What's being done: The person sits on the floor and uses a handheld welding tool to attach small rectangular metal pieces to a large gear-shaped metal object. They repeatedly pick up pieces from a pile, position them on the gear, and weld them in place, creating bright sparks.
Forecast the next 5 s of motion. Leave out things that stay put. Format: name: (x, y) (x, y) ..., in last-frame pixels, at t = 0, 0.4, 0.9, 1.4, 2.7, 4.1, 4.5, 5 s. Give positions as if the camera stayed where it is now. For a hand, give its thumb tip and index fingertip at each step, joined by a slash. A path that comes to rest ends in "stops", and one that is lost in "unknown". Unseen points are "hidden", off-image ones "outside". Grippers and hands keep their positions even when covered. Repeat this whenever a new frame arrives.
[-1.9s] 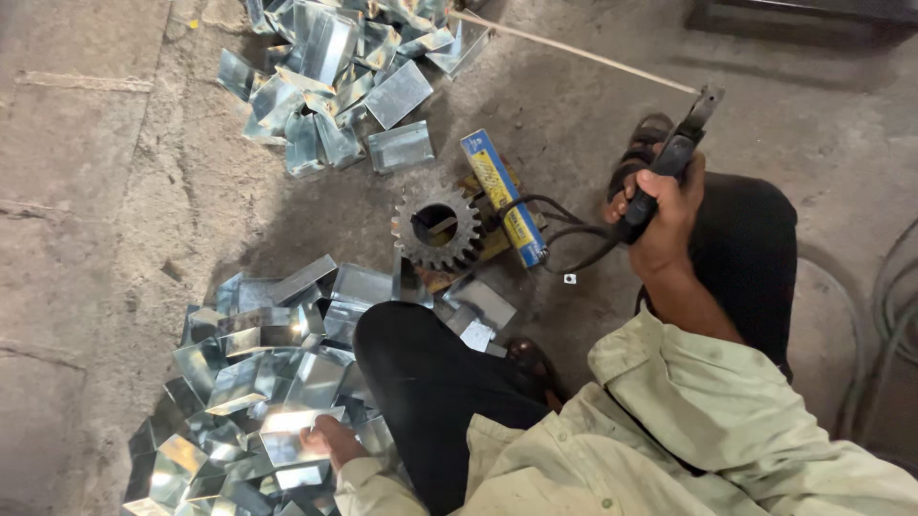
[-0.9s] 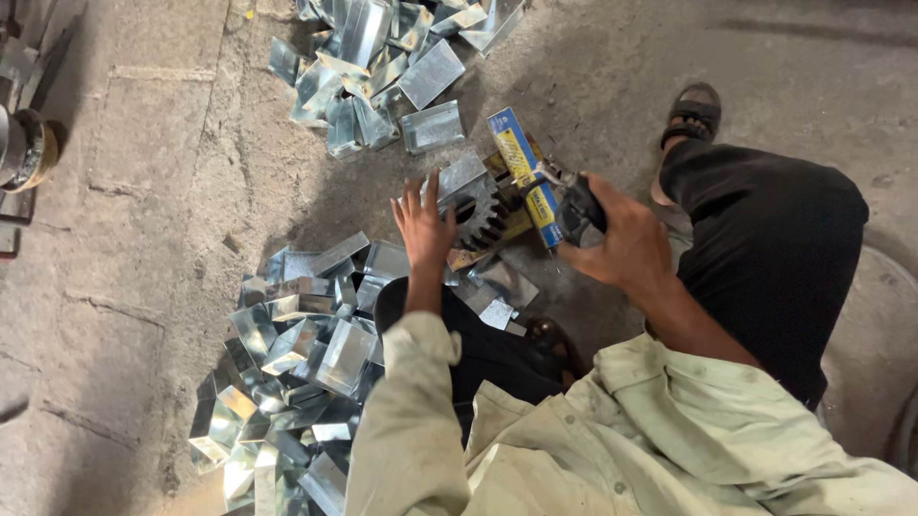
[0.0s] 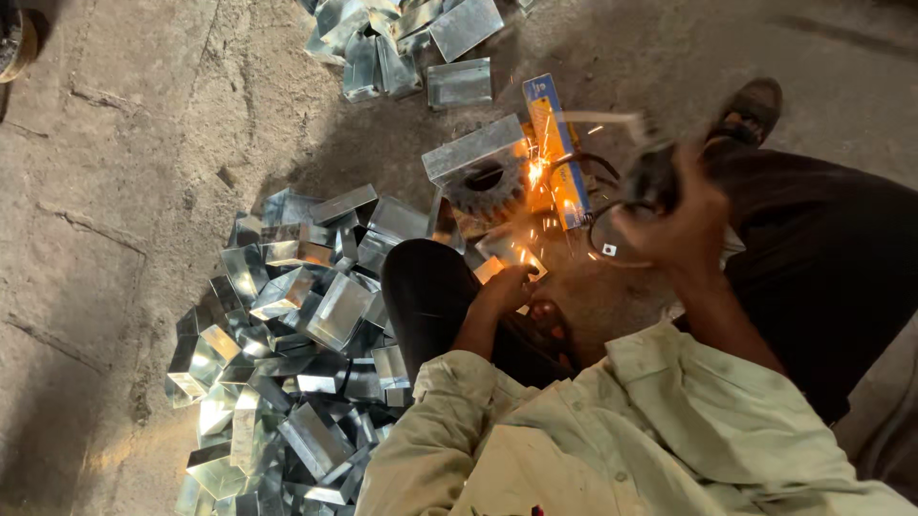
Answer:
black welding electrode holder with rod: (650, 175) (728, 209) (704, 219) (699, 226) (705, 217) (699, 210) (715, 211) (722, 204)
rectangular folded sheet-metal box: (473, 149) (473, 149) (478, 150) (478, 142) (478, 147) (478, 147) (478, 147) (495, 144)
left hand: (533, 287)/(535, 273) (532, 286)/(532, 268) (473, 191)/(455, 143) (485, 197)/(464, 156) (538, 261)/(527, 241) (538, 263)/(531, 240) (533, 262)/(526, 240) (501, 169)/(474, 127)
right hand: (617, 207)/(661, 155) (664, 238)/(731, 198) (652, 241)/(713, 201) (650, 249)/(709, 201) (659, 245)/(716, 201) (663, 237)/(706, 195) (665, 237)/(722, 191) (665, 217)/(737, 180)

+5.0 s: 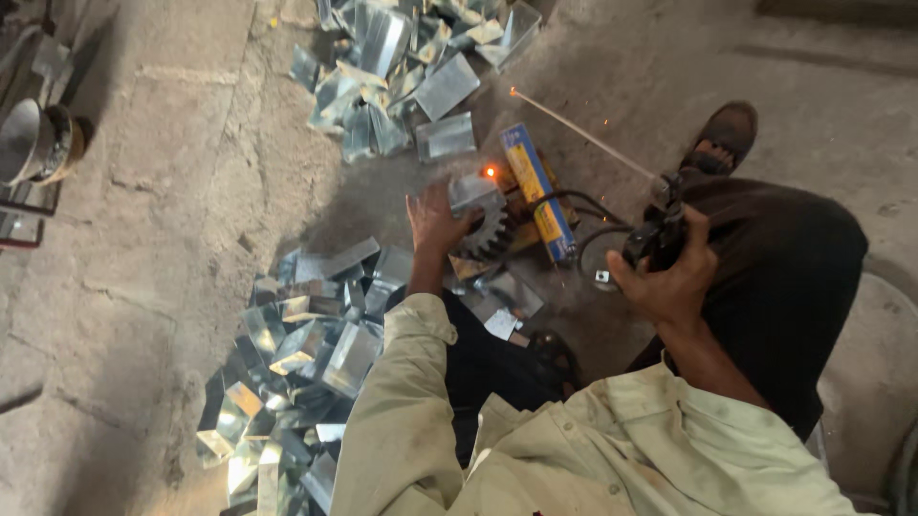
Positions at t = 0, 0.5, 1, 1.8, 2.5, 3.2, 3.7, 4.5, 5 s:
black welding electrode holder with rod: (658, 232) (656, 219) (658, 219) (623, 286) (626, 281) (623, 274) (622, 282) (623, 275) (637, 273)
rectangular folded sheet-metal box: (466, 191) (474, 210) (448, 200) (449, 189) stops
left hand: (475, 212)/(447, 177) (470, 224)/(463, 196) (443, 201)/(440, 196) (484, 279)/(483, 277) (474, 272)/(476, 269) (477, 269)/(483, 267) (481, 271)/(484, 269) (485, 269)/(487, 268) (485, 265)/(489, 263)
right hand: (611, 248)/(668, 210) (611, 238)/(659, 204) (614, 238)/(658, 211) (590, 309)/(628, 252) (595, 303)/(628, 253) (592, 301)/(628, 250) (591, 302)/(626, 251) (592, 300)/(626, 251) (601, 295)/(634, 247)

